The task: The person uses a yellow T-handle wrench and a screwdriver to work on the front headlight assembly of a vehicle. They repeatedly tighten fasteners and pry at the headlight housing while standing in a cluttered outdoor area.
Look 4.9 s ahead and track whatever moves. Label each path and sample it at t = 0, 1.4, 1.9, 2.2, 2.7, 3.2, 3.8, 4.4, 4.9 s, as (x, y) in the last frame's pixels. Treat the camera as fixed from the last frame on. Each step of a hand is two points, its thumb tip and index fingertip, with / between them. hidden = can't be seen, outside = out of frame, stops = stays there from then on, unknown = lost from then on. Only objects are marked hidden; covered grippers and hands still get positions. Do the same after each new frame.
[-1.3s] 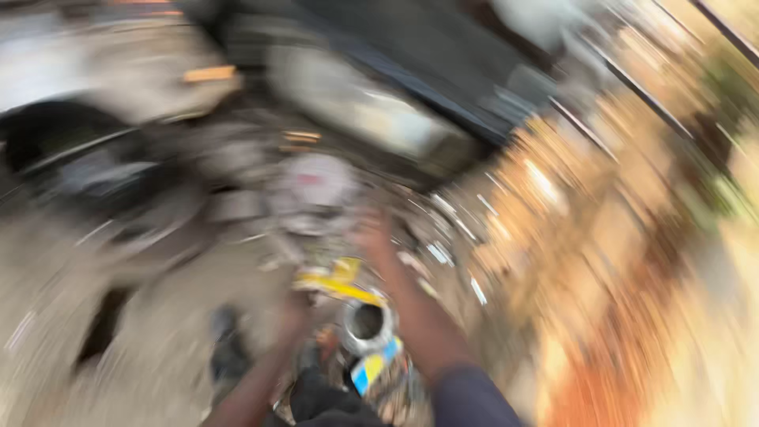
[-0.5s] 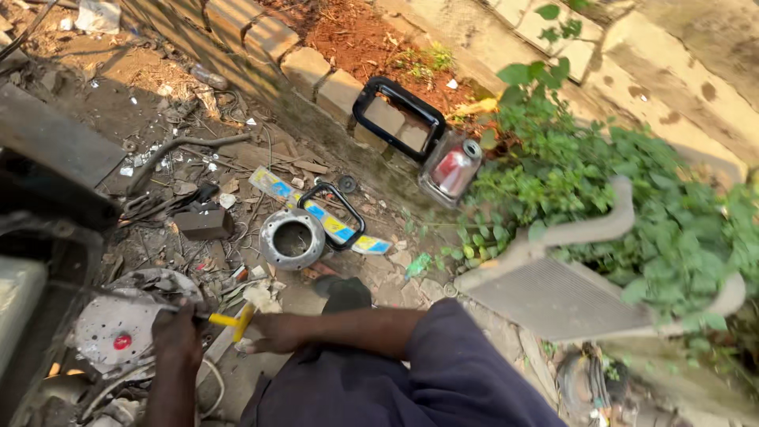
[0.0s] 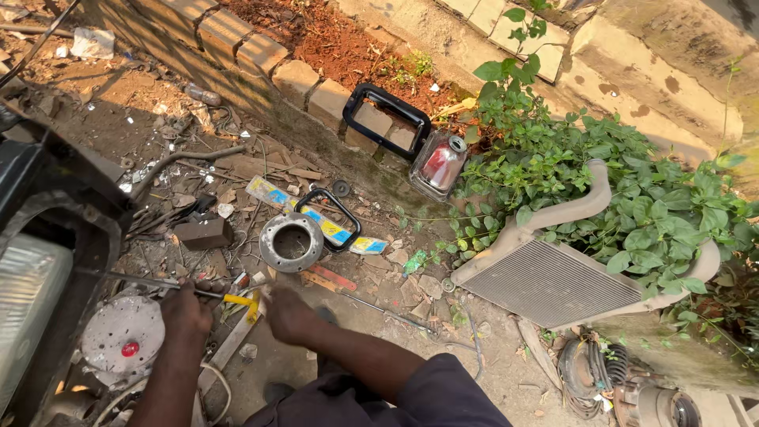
yellow T-handle wrench: (204, 293) (214, 283) (222, 273) (226, 296) (207, 295) (203, 306) (202, 301) (200, 298) (196, 303)
left hand: (184, 275)/(195, 276) (161, 255)/(168, 257) (154, 241)/(164, 248) (156, 241)/(168, 247) (132, 267)/(155, 272) (150, 271)/(164, 277) (145, 265)/(159, 271) (130, 272)/(146, 274) (114, 273)/(139, 279)
right hand: (254, 313)/(260, 286) (261, 296)/(263, 287) (272, 302)/(268, 290) (253, 286)/(259, 290) (246, 282)/(240, 305) (237, 312)/(237, 325) (243, 316)/(250, 305) (236, 292)/(234, 304) (242, 283)/(233, 302)

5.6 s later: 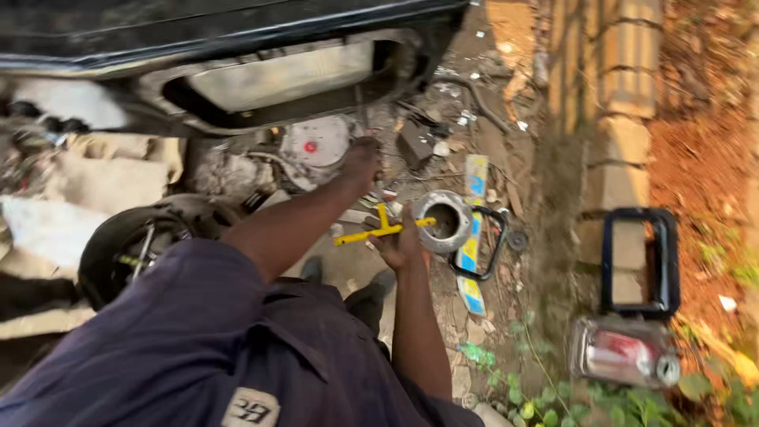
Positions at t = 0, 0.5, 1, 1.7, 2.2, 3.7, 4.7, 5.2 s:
yellow T-handle wrench: (378, 193) (375, 189) (384, 180) (317, 214) (290, 206) (276, 223) (272, 205) (276, 213)
left hand: (372, 128)/(380, 142) (370, 122)/(380, 140) (377, 118)/(388, 134) (300, 144)/(300, 140) (275, 135)/(263, 110) (309, 201)/(314, 204) (284, 156)/(284, 171) (297, 166)/(288, 171)
right hand: (411, 206)/(382, 208) (395, 214)/(383, 213) (417, 197)/(380, 201) (328, 263)/(336, 243) (288, 255)/(299, 234) (269, 242)/(292, 223) (276, 245)/(287, 242) (281, 242)/(289, 235)

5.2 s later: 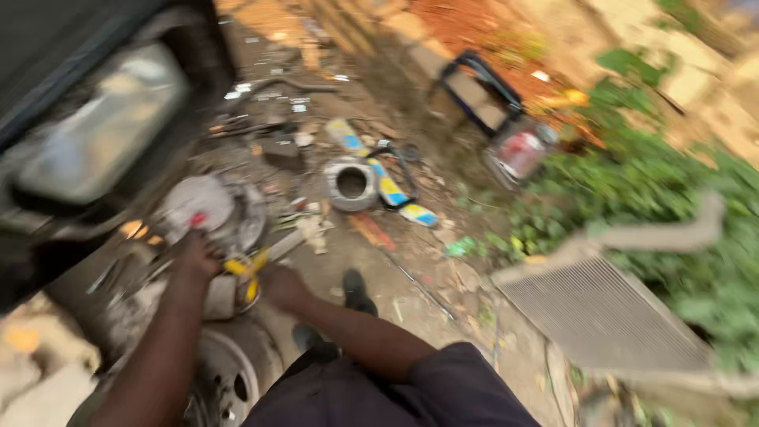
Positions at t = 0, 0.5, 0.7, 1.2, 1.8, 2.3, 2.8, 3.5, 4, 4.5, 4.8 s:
yellow T-handle wrench: (225, 263) (238, 241) (231, 240) (238, 239) (234, 239) (239, 240) (243, 234) (235, 242) (224, 241) (230, 239) (230, 236)
left hand: (207, 213)/(204, 221) (199, 204)/(214, 212) (192, 200)/(209, 209) (190, 198)/(208, 208) (182, 192)/(198, 201) (224, 212)/(244, 223) (218, 208)/(237, 215) (203, 210)/(226, 219) (196, 205)/(220, 214) (190, 201)/(211, 207) (179, 194)/(202, 204)
right hand: (252, 280)/(252, 271) (274, 270)/(276, 276) (275, 260)/(272, 264) (280, 241)/(272, 256) (268, 253)/(260, 260) (276, 254)/(277, 257) (273, 247)/(266, 245) (268, 252)/(268, 257) (257, 254)/(256, 251) (270, 257)/(268, 258) (270, 233)/(263, 245)

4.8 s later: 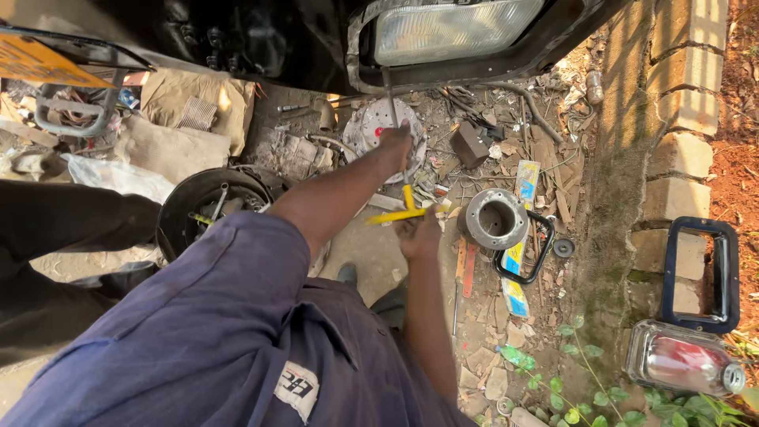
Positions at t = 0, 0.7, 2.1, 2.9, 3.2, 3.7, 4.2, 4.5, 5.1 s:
yellow T-handle wrench: (404, 172) (397, 169) (408, 169) (411, 171) (408, 171) (426, 182) outside outside outside
left hand: (407, 113)/(411, 133) (405, 104)/(408, 126) (408, 118)/(417, 136) (414, 119)/(419, 132) (413, 116)/(415, 127) (432, 141)/(431, 155) outside outside outside
right hand: (432, 199)/(416, 200) (402, 211)/(417, 204) (400, 199)/(420, 183) (394, 213)/(403, 208) (379, 217)/(391, 213) (421, 237)/(419, 231) (658, 13)/outside outside outside

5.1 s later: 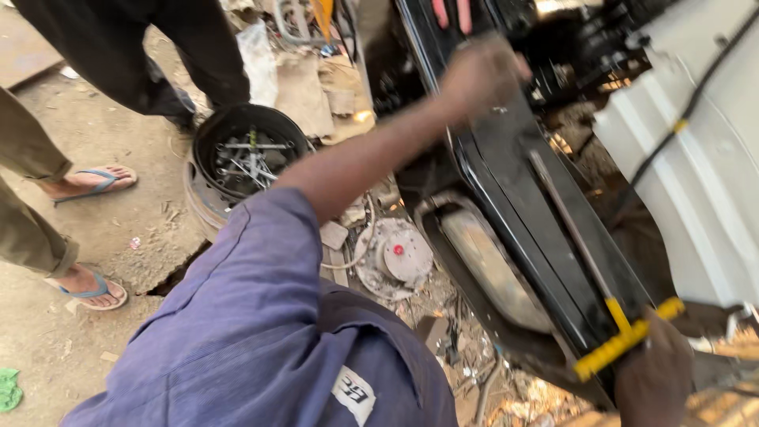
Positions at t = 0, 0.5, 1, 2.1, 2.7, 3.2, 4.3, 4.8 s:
yellow T-handle wrench: (593, 267) (588, 298) (616, 346) stops
green-handled screwdriver with yellow shaft: hidden hidden (461, 166) (432, 339) (429, 338) (444, 338) (445, 344) (452, 341)
left hand: (520, 70)/(524, 68) (356, 13)/(352, 8) (355, 80)/(356, 66) (486, 307)/(494, 295) (458, 332)/(451, 339) (439, 352)/(435, 355) (409, 360)/(412, 368) (426, 367)/(423, 353)
right hand: (644, 337)/(642, 315) (663, 379)/(675, 369) outside (391, 369)/(404, 366) (399, 380)/(387, 367) (411, 377)/(398, 364) unknown

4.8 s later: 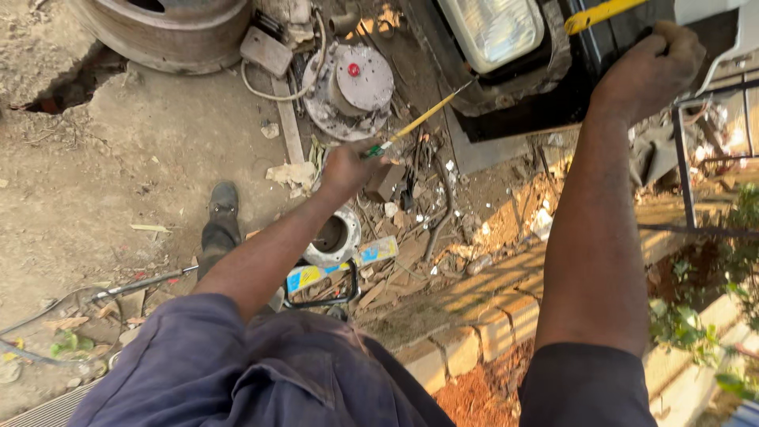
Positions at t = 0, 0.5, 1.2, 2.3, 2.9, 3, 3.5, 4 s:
left hand: (379, 156)/(376, 145) (381, 158)/(378, 148) (377, 151)/(372, 143) (374, 152)/(379, 154) (378, 152)/(372, 139) (382, 151)/(380, 149) (367, 143)/(366, 142) (374, 151)/(373, 141)
right hand: (664, 38)/(656, 27) (665, 32)/(659, 22) (666, 30)/(657, 25) (664, 37)/(657, 26) (666, 36)/(659, 29) (664, 35)/(656, 28) (651, 41)/(640, 33) (654, 44)/(643, 33)

